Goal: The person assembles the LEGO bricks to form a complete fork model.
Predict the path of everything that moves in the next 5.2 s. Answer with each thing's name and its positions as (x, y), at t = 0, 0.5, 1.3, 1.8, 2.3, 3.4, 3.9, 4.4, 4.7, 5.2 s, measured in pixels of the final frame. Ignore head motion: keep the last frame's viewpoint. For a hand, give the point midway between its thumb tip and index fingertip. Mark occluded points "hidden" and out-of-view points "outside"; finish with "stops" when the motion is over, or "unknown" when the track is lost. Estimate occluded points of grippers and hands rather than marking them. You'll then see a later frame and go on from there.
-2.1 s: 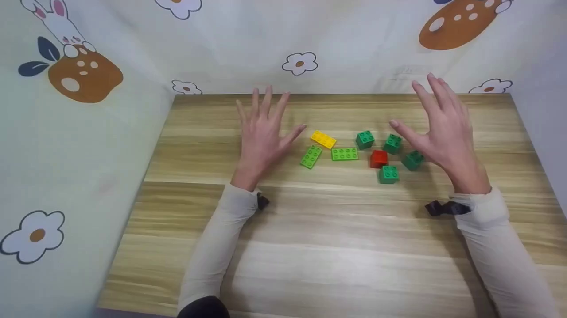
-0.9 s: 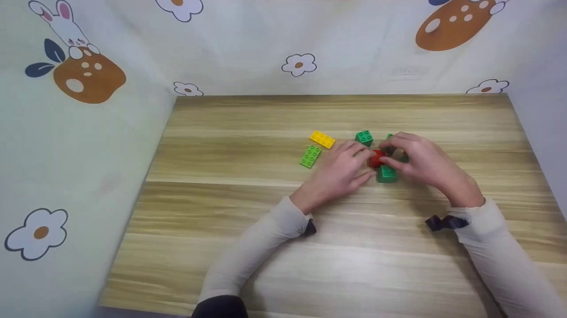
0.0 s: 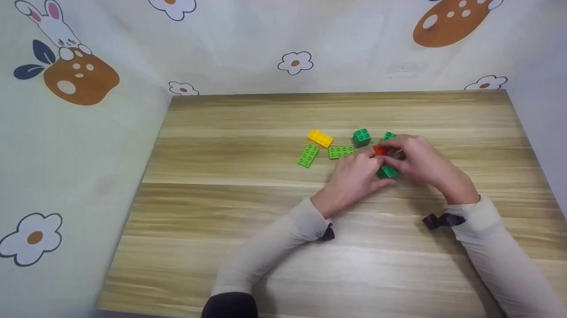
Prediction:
red square brick: (380, 151) (378, 149) (368, 149) (348, 156) (344, 161) stops
dark green square brick: (388, 171) (381, 169) (346, 170) (343, 170) stops
left hand: (384, 176) (375, 172) (339, 174) stops
right hand: (376, 157) (375, 153) (367, 153) (347, 161) (341, 167) stops

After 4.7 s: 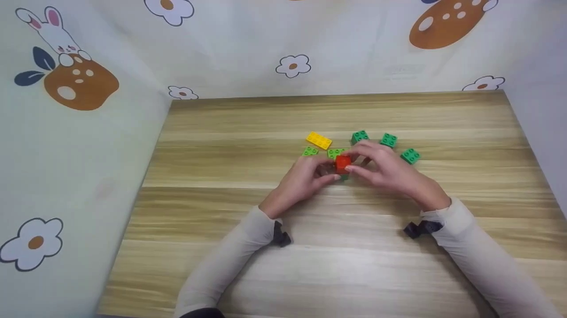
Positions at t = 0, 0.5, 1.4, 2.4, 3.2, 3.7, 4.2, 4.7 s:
red square brick: (343, 163) (343, 164) (345, 159) (344, 128) stops
dark green square brick: (342, 176) (341, 176) (341, 171) (340, 141) stops
left hand: (336, 173) (336, 173) (323, 167) (303, 164) stops
right hand: (341, 168) (340, 167) (341, 164) (341, 131) (341, 128) (346, 149) (342, 161) (343, 164)

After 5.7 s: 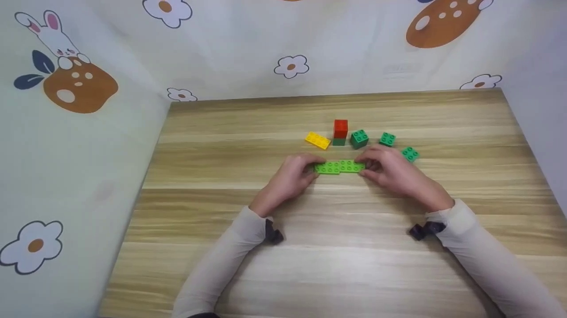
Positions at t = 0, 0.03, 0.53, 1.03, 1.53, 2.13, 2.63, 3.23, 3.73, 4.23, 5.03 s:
dark green square brick: (409, 155) (409, 155) (409, 155) (409, 155) (409, 155) (409, 155) (408, 156) (408, 156) (399, 157) (387, 157) (369, 161)
right hand: (354, 171) (354, 171) (354, 171) (355, 170) (368, 149) (393, 148) (394, 157) (394, 159) (385, 161) (376, 160) (362, 165)

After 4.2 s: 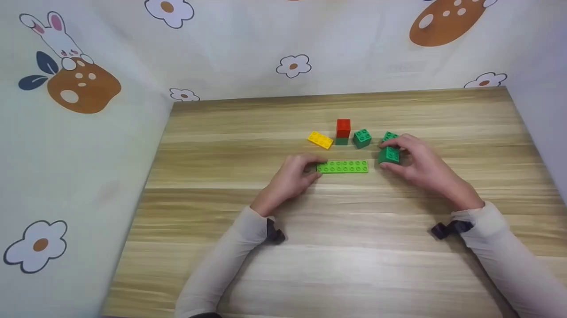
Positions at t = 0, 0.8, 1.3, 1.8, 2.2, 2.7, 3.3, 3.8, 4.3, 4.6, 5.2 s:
dark green square brick: (390, 156) (372, 160) (367, 162) (365, 162) (364, 162) (363, 163) (363, 162) (362, 157) stops
right hand: (379, 160) (365, 164) (361, 166) (358, 166) (356, 166) (354, 166) (354, 166) (355, 159) (354, 159) (353, 158) (375, 139)

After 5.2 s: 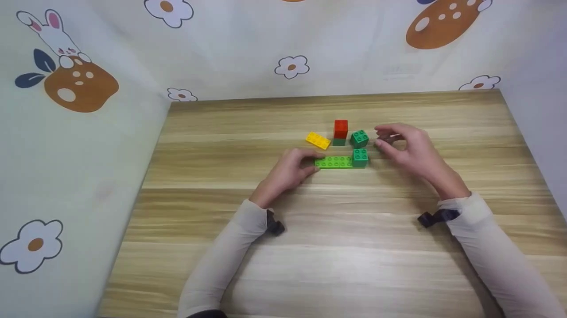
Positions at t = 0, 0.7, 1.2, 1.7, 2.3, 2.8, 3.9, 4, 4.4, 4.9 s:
dark green square brick: (384, 141) (384, 141) (384, 141) (384, 140) (380, 131) (372, 133) (350, 135) (348, 137) (346, 142) (344, 149)
right hand: (372, 140) (378, 141) (380, 143) (379, 143) (376, 133) (369, 135) (347, 138) (346, 139) (343, 146) (340, 153)

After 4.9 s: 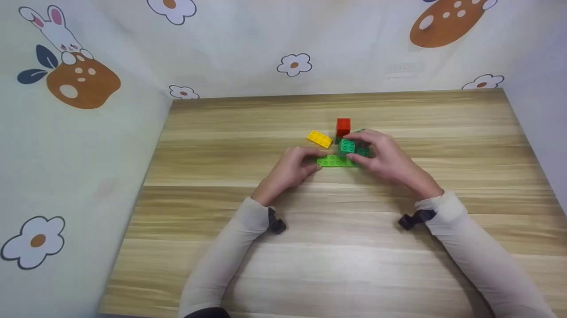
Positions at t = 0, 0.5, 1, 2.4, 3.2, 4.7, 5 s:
right hand: (342, 151) (340, 156) (341, 157) (337, 159) (336, 160) (360, 136) (359, 138)

